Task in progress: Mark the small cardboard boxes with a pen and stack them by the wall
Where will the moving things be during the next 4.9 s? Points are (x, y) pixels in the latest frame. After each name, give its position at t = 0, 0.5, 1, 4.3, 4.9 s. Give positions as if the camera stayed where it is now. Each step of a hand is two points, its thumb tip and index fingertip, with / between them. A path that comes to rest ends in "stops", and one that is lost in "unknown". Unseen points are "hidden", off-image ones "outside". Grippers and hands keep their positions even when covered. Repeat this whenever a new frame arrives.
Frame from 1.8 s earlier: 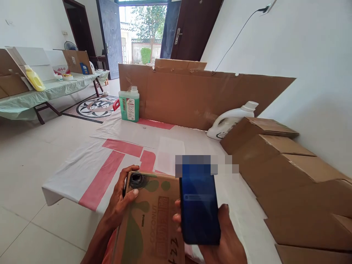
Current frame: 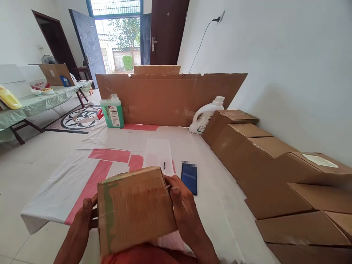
green-printed coconut cardboard box: (136, 210) (131, 158) (105, 125) (108, 120) (108, 120)
small taped cardboard box with torn corner: (308, 236) hidden hidden (143, 184) (143, 180)
left hand: (90, 193)/(112, 192) (128, 177)/(119, 169) (106, 138)/(103, 135) unknown
right hand: (172, 184)/(155, 173) (142, 181)/(144, 167) (120, 146)/(123, 135) (158, 198)/(157, 190) (165, 190)/(158, 188)

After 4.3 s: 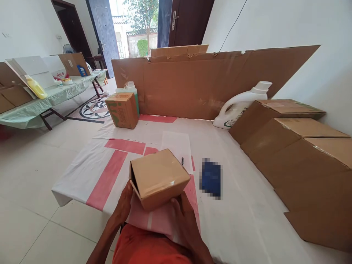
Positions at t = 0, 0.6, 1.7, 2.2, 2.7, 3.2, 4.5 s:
pen with black grip: (183, 161) (183, 161) (183, 161) (183, 161) (200, 179) outside (182, 175)
small taped cardboard box with torn corner: (159, 179) (160, 176) (168, 248) (175, 253) (176, 257) outside (178, 250)
right hand: (175, 196)/(173, 186) (183, 189)/(174, 185) (189, 254)/(195, 259) (194, 194)/(198, 215) (195, 182)/(196, 190) outside/(211, 261) (187, 182)/(192, 183)

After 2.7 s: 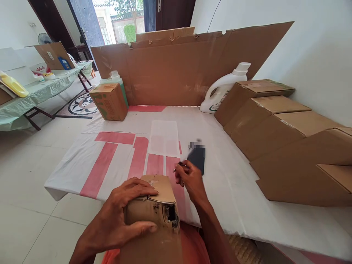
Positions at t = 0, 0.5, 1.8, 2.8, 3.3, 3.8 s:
black smartphone: (197, 158) (197, 158) (197, 158) hidden hidden (220, 226)
pen with black grip: (185, 160) (220, 245) (170, 159) stops
small taped cardboard box with torn corner: (154, 221) (147, 236) (156, 216) (158, 231) (146, 237) (157, 232)
left hand: (156, 225)/(158, 194) (161, 226)/(163, 195) (157, 217)/(161, 192) (159, 212)/(162, 189) (157, 211)/(163, 194) (157, 210)/(159, 186)
right hand: (178, 163)/(180, 169) (184, 220)/(177, 217) (174, 164)/(179, 165) unknown

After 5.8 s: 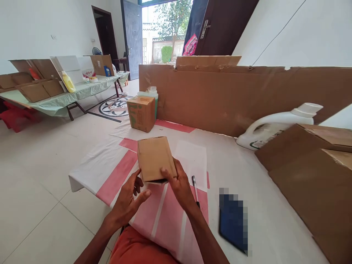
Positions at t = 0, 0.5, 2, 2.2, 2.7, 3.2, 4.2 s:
small taped cardboard box with torn corner: (156, 160) (143, 143) (134, 121) stops
small flat cardboard box with black text: hidden hidden outside outside (230, 192) (166, 182) (184, 203)
left hand: (147, 188)/(144, 170) (146, 158)/(123, 134) outside outside (174, 189)/(164, 163) (141, 185)/(146, 175) (143, 211)/(142, 184)
right hand: (164, 167)/(166, 155) (155, 130)/(149, 131) outside unknown

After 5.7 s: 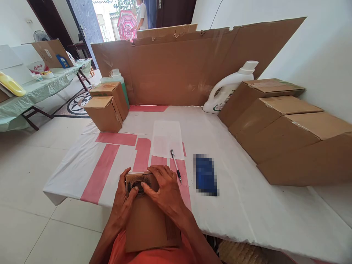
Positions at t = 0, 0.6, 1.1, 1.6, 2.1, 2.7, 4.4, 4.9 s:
black smartphone: (206, 175) (206, 175) (206, 175) (206, 175) (206, 175) (206, 175) (162, 204) (162, 205)
pen with black grip: (176, 166) (210, 156) (193, 192) (209, 193) (214, 159) (182, 151) (182, 157) (182, 157)
small flat cardboard box with black text: (151, 213) (162, 207) (172, 213) (171, 211) (171, 211) (170, 208) (181, 202) (182, 203)
left hand: (135, 183)/(129, 169) (154, 194)/(143, 165) (166, 200)/(158, 164) (167, 199)/(153, 162) (165, 197)/(152, 164) (162, 192)/(145, 164) (163, 199)/(149, 166) (162, 197)/(147, 164)
right hand: (146, 179)/(147, 169) (193, 158)/(195, 164) (174, 184)/(169, 181) (187, 187)/(184, 192) (193, 153)/(188, 156) (184, 161)/(190, 161) (183, 204)/(156, 202) (177, 203)/(153, 203)

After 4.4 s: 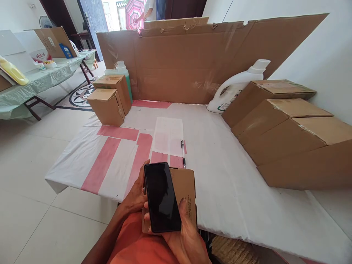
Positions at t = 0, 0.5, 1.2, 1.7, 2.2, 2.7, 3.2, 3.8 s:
black smartphone: (162, 197) (162, 198) (168, 203) (167, 210) (174, 205) (215, 189) (214, 183) (214, 187)
small flat cardboard box with black text: (180, 197) (181, 197) (167, 198) (168, 197) (163, 199) (167, 197) (167, 193) (161, 190)
left hand: (163, 193)/(151, 160) (162, 191)/(148, 159) (159, 188)/(146, 159) (159, 186)/(146, 159) (159, 188)/(146, 159) (156, 184)/(144, 161) (152, 180)/(143, 164) (140, 209)/(137, 184)
right hand: (182, 198)/(155, 195) (176, 197)/(153, 196) (180, 192)/(153, 196) (176, 196)/(152, 200) (184, 193)/(160, 194) (229, 181)/(203, 183) (221, 180)/(218, 182) (173, 217)/(179, 193)

